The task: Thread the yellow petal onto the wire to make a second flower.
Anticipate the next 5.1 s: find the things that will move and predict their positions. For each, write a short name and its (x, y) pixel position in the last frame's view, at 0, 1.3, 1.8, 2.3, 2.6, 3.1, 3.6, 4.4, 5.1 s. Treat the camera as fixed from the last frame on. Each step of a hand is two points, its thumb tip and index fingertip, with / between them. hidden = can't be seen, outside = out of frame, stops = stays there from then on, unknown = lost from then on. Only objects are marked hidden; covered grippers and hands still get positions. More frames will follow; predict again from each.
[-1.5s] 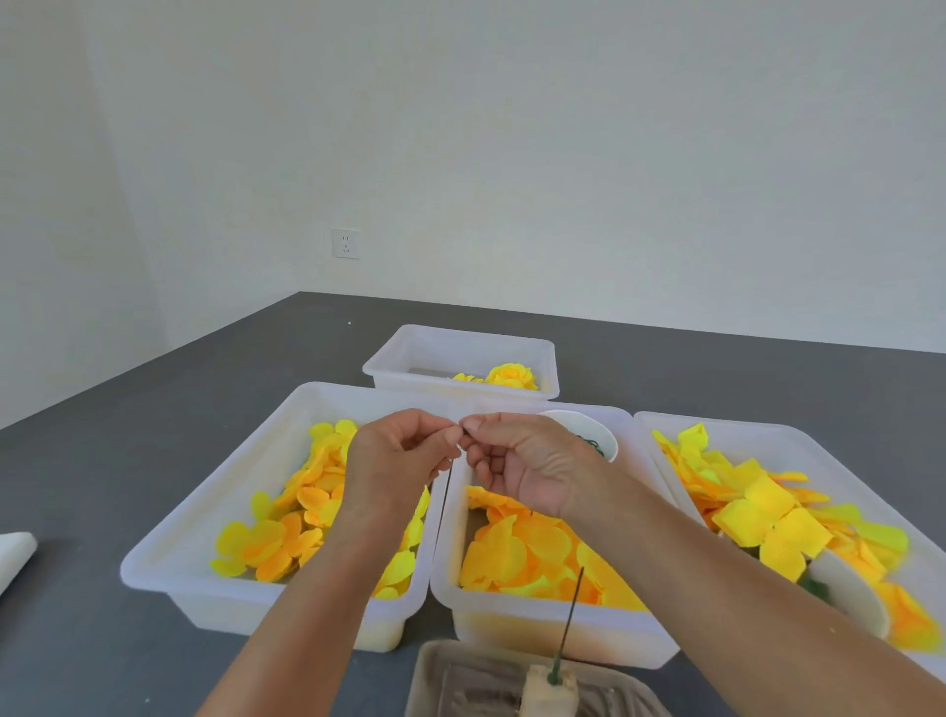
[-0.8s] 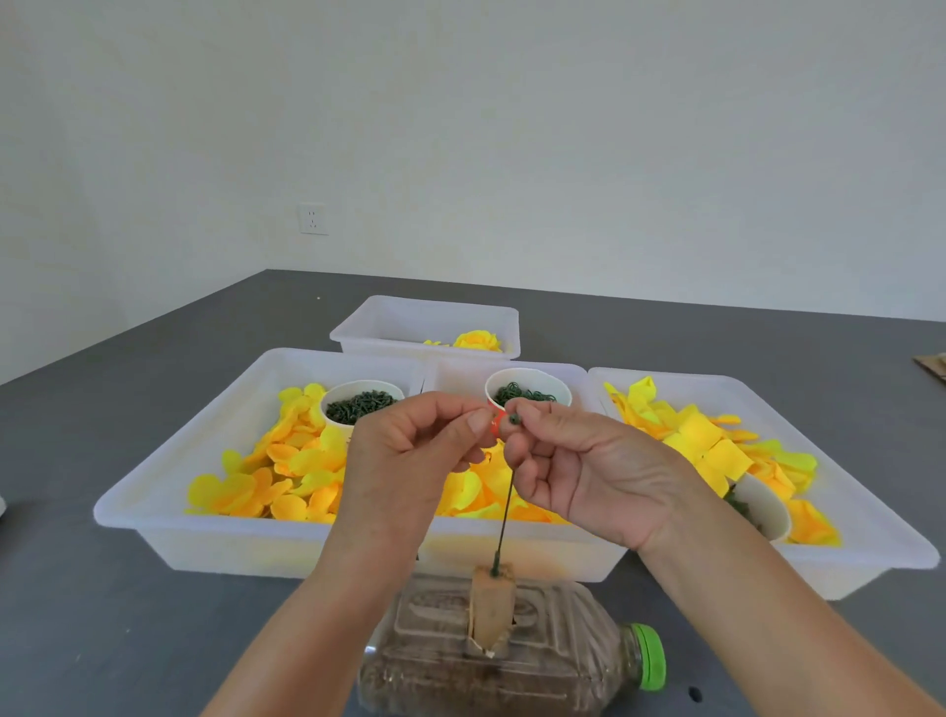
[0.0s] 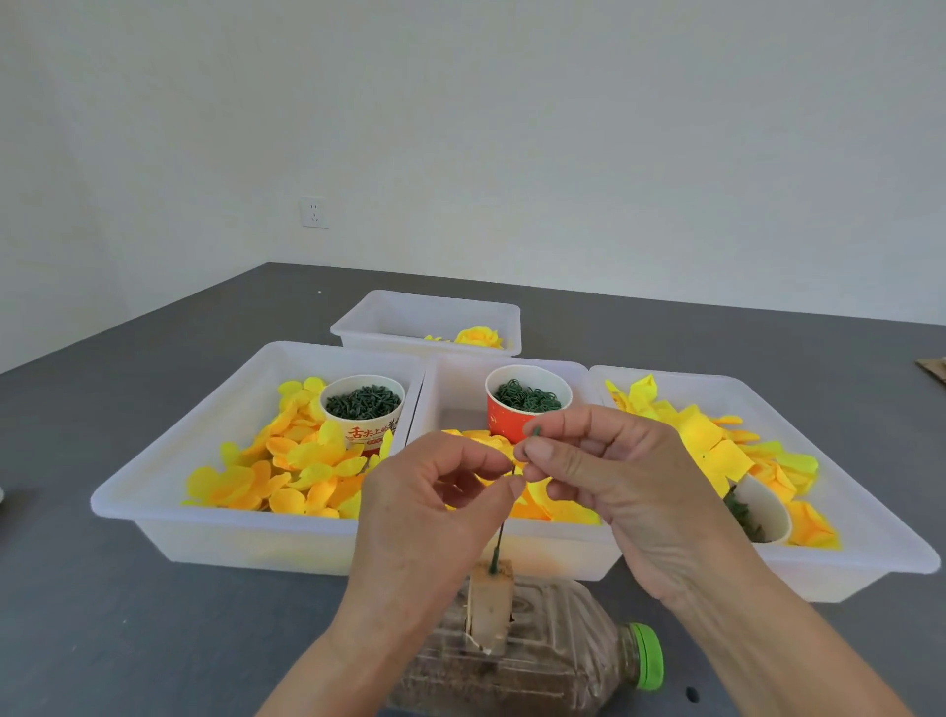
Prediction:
small green plastic piece: (535, 430) (504, 508) (497, 535) (496, 535) (498, 529) (503, 516) (514, 450) hidden hidden
left hand: (523, 478)/(523, 460) (478, 497)/(501, 485) (492, 541)/(510, 521) (495, 548)/(506, 529) (505, 555)/(504, 537) (513, 545)/(510, 549) (507, 547)/(503, 558) (468, 482)/(460, 494) (291, 429)/(289, 417)
right hand: (533, 457)/(519, 439) (492, 525)/(497, 524) (488, 550)/(490, 549) (490, 545)/(494, 548) (488, 544)/(494, 545) (491, 530)/(495, 526) (500, 473)/(506, 465) (436, 406)/(433, 400) (383, 385)/(373, 394)

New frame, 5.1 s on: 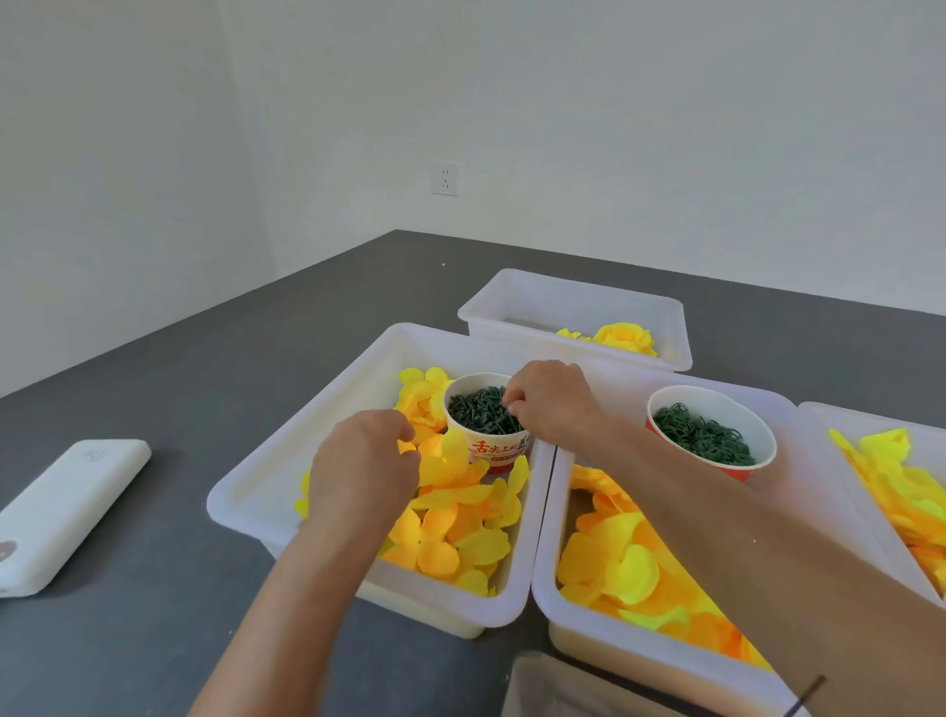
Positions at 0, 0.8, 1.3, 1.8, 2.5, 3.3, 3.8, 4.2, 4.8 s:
small yellow petal: hidden (454, 415) (457, 423) (369, 410) (405, 468) hidden hidden hidden hidden
small orange petal: hidden hidden hidden (419, 469) (424, 455) (431, 437) (442, 425) (465, 417) (479, 425)
small yellow petal: hidden hidden hidden hidden hidden (476, 431) (478, 402) (490, 432) (524, 409)
left hand: (412, 440)/(410, 423) (434, 426)/(428, 420) (469, 425)/(468, 420) (366, 419)/(357, 398) (374, 419)/(369, 394) (419, 457)/(418, 429) (403, 430)/(414, 408) (470, 421)/(467, 408) (461, 423)/(468, 416)
right hand: (516, 393)/(502, 402) (485, 358)/(453, 400) (461, 425)/(449, 412) (443, 479)/(434, 461) (451, 473)/(459, 466) (482, 421)/(498, 415) (496, 418)/(490, 403) (471, 443)/(472, 431) (502, 424)/(498, 434)

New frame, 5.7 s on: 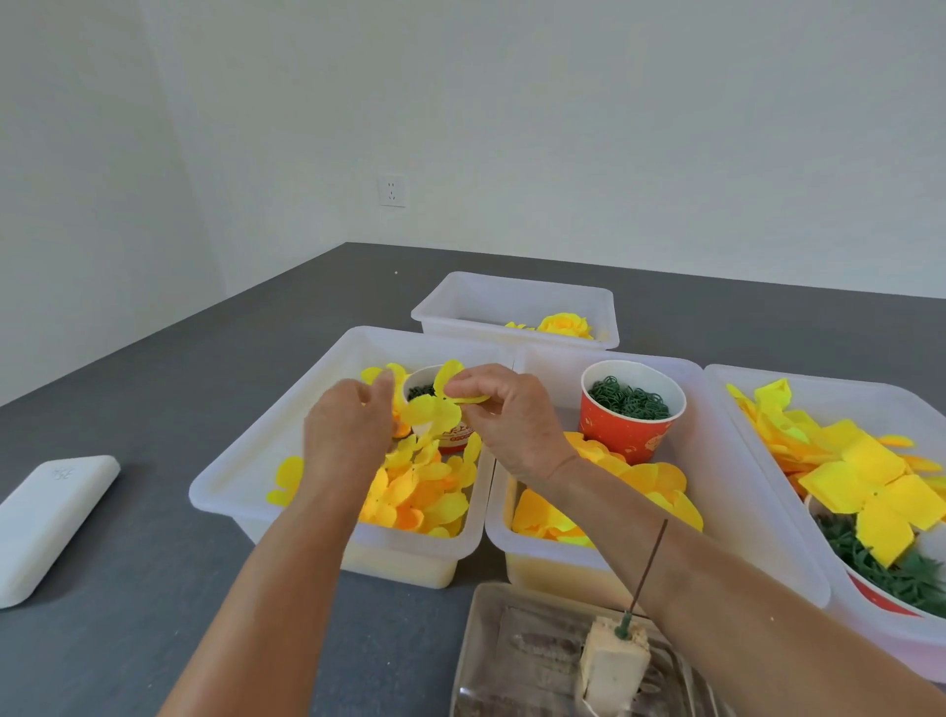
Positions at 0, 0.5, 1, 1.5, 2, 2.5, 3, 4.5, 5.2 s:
yellow petal with four round lobes: hidden hidden (581, 448) (598, 463) (551, 406) (577, 418) (551, 408) hidden hidden
lemon-yellow pointed petal: hidden (772, 407) (772, 407) (772, 407) (772, 407) (772, 407) (772, 407) (772, 407) (815, 394)
left hand: (384, 376)/(387, 407) (389, 451)/(400, 452) (510, 412)/(509, 399) (592, 453)/(588, 447) (537, 415)/(550, 409) (565, 420)/(571, 408) (541, 434)/(556, 408) (605, 386)/(627, 373) (723, 392)/(738, 389)
right hand: (469, 404)/(447, 386) (575, 422)/(575, 416) (608, 483)/(602, 471) (611, 473)/(616, 461) (617, 504)/(624, 473) (613, 411)/(604, 436) (641, 495)/(607, 469) (815, 404)/(840, 415) (844, 387)/(845, 402)

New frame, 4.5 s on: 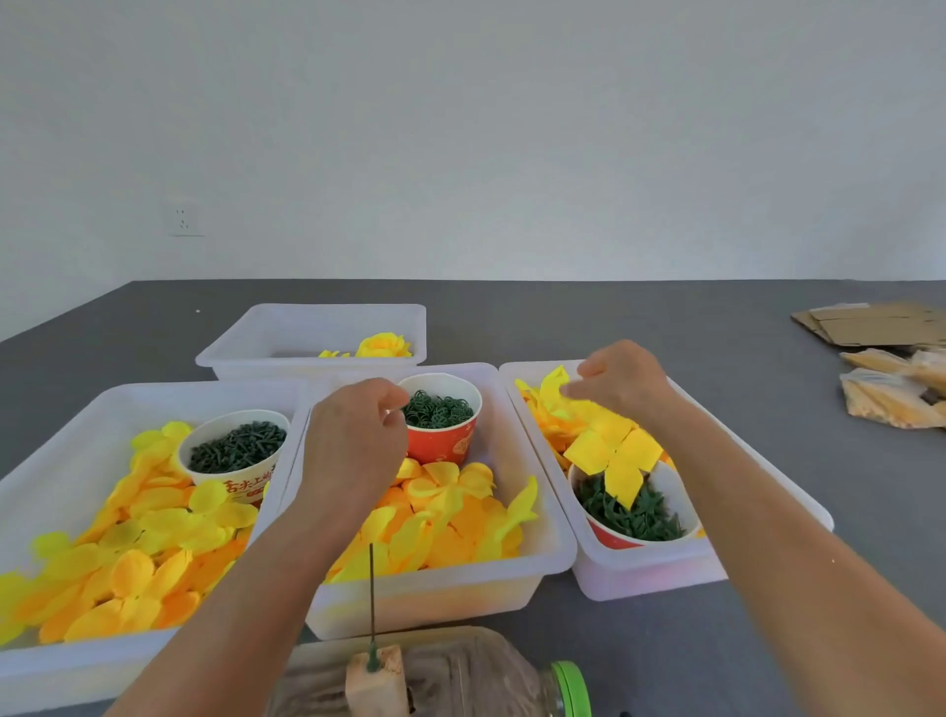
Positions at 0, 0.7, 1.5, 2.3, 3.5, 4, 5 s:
lemon-yellow pointed petal: (551, 393) (574, 376) (538, 385) (565, 389) (565, 389) (565, 389) hidden
golden-yellow petal with four square lobes: (615, 451) (615, 451) (615, 451) (615, 451) (599, 435) (596, 454) (566, 401)
left hand: (379, 407)/(402, 389) (489, 391)/(501, 386) (524, 389)/(519, 368) (526, 371)/(532, 370) (539, 385)/(532, 384) (574, 443)/(577, 441) (554, 407)/(552, 405)
right hand: (566, 386)/(588, 390) (587, 367)/(592, 379) (576, 392)/(551, 366) (590, 398)/(592, 368) (597, 405)/(605, 398) (599, 438)/(593, 417) (593, 411)/(575, 421)

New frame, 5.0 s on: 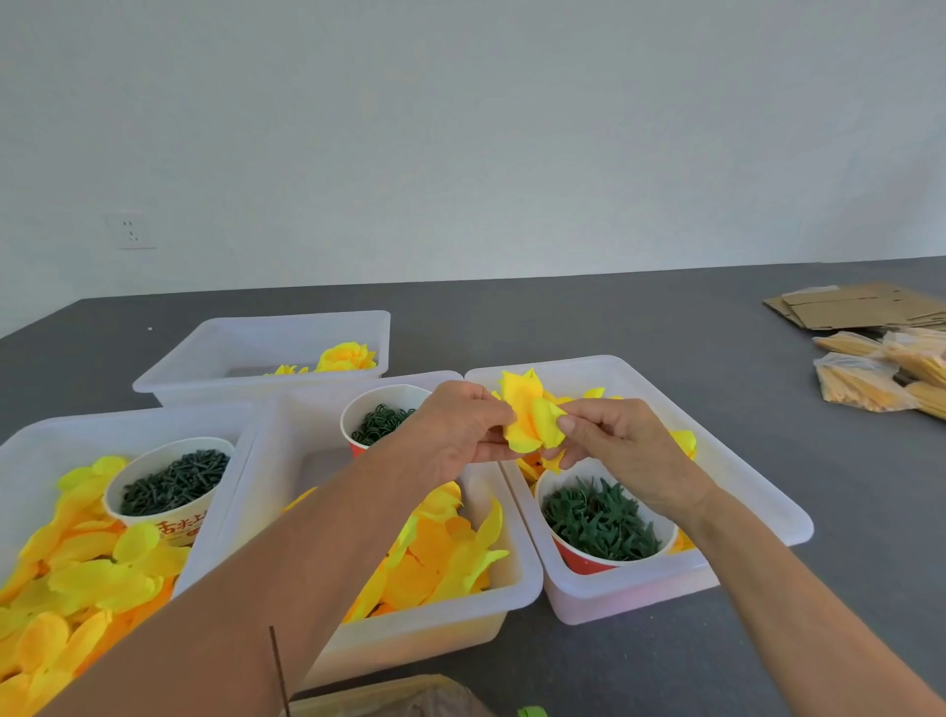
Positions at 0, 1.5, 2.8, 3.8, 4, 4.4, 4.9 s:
lemon-yellow pointed petal: (548, 423) (585, 392) (528, 402) (538, 424) stops
left hand: (516, 418)/(513, 417) (500, 410)/(491, 396) (524, 392)/(512, 410) (254, 454)/(255, 457) (178, 462)/(181, 465) (117, 495)/(125, 479) (108, 502)/(116, 480)
right hand: (557, 421)/(539, 434) (599, 375)/(617, 391) (555, 427)/(547, 416) (489, 442)/(479, 440) (351, 452)/(346, 460) (189, 448)/(184, 447) (204, 463)/(195, 457)

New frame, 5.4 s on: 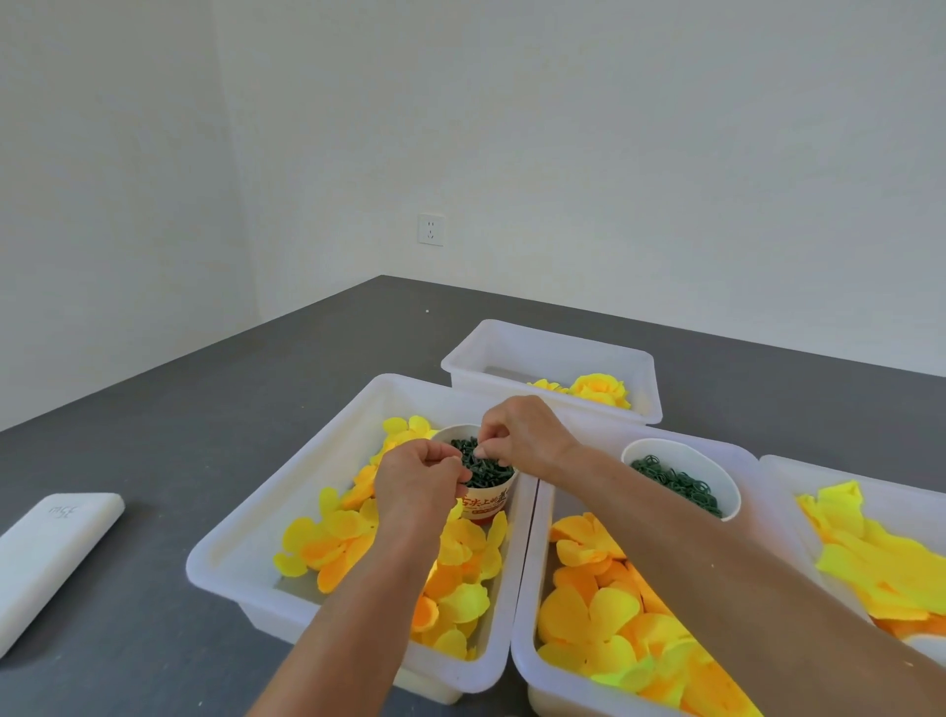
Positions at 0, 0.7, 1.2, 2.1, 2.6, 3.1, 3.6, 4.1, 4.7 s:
small green plastic piece: hidden (511, 435) (626, 464) (831, 660) outside outside outside outside outside
left hand: (447, 466)/(461, 455) (502, 435)/(510, 431) (617, 467)/(626, 472) outside outside outside outside outside outside
right hand: (477, 448)/(481, 447) (513, 436)/(508, 428) (629, 464)/(620, 461) (867, 672)/(813, 632) outside outside outside outside outside

